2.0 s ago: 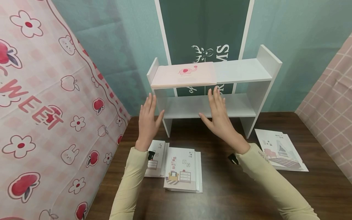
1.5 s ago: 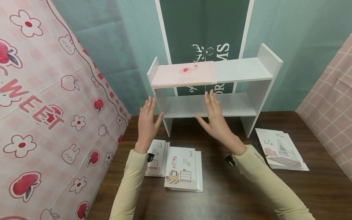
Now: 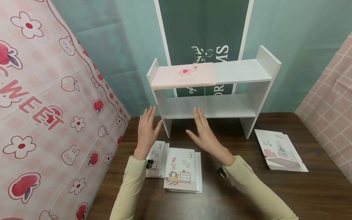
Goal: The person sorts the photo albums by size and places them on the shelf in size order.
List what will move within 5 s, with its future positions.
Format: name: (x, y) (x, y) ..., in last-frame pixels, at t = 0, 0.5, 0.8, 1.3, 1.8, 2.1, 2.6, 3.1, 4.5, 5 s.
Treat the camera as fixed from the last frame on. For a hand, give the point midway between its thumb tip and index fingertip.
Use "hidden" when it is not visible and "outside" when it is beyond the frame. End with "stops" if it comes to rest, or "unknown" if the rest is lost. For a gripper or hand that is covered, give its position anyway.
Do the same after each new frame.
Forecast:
left hand: (161, 114) (164, 119) (164, 121) (164, 123) (163, 127) (163, 129) (162, 132) (162, 135) (156, 144) (154, 148)
right hand: (194, 121) (192, 125) (191, 127) (189, 129) (187, 133) (187, 135) (184, 138) (181, 143) (177, 150) unknown

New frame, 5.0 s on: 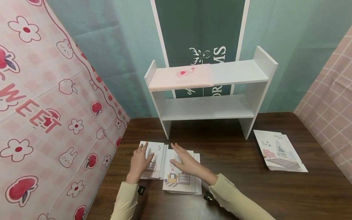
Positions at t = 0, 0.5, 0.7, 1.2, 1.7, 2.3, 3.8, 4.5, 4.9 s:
left hand: (153, 149) (151, 151) (150, 153) (146, 154) (141, 157) (141, 162) (138, 160) stops

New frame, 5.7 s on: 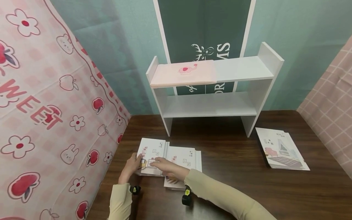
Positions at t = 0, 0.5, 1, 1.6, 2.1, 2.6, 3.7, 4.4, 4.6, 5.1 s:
stack of small white albums: (152, 157) (152, 157) (151, 157) (151, 157) (150, 157) (149, 158) (145, 156) (146, 153) (147, 152) (149, 152)
left hand: (142, 155) (140, 155) (138, 154) (138, 153) (137, 154) (137, 155) (133, 156) (135, 154) (135, 154) (138, 156)
right hand: (155, 163) (155, 163) (153, 166) (154, 165) (155, 165) (156, 164) (159, 159) (164, 158) (164, 157) (167, 157)

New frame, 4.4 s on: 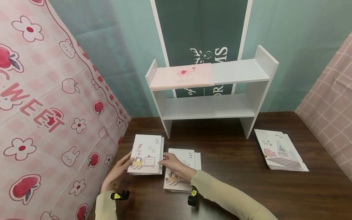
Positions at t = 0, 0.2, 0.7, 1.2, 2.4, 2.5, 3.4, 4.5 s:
stack of small white albums: (146, 155) (147, 154) (149, 154) (154, 152) (160, 150) (160, 151) (163, 147) (167, 143)
left hand: (135, 156) (135, 156) (138, 158) (142, 157) (149, 155) (149, 155) (152, 152) (156, 147)
right hand: (164, 160) (164, 159) (166, 158) (170, 157) (176, 155) (176, 155) (180, 152) (185, 148)

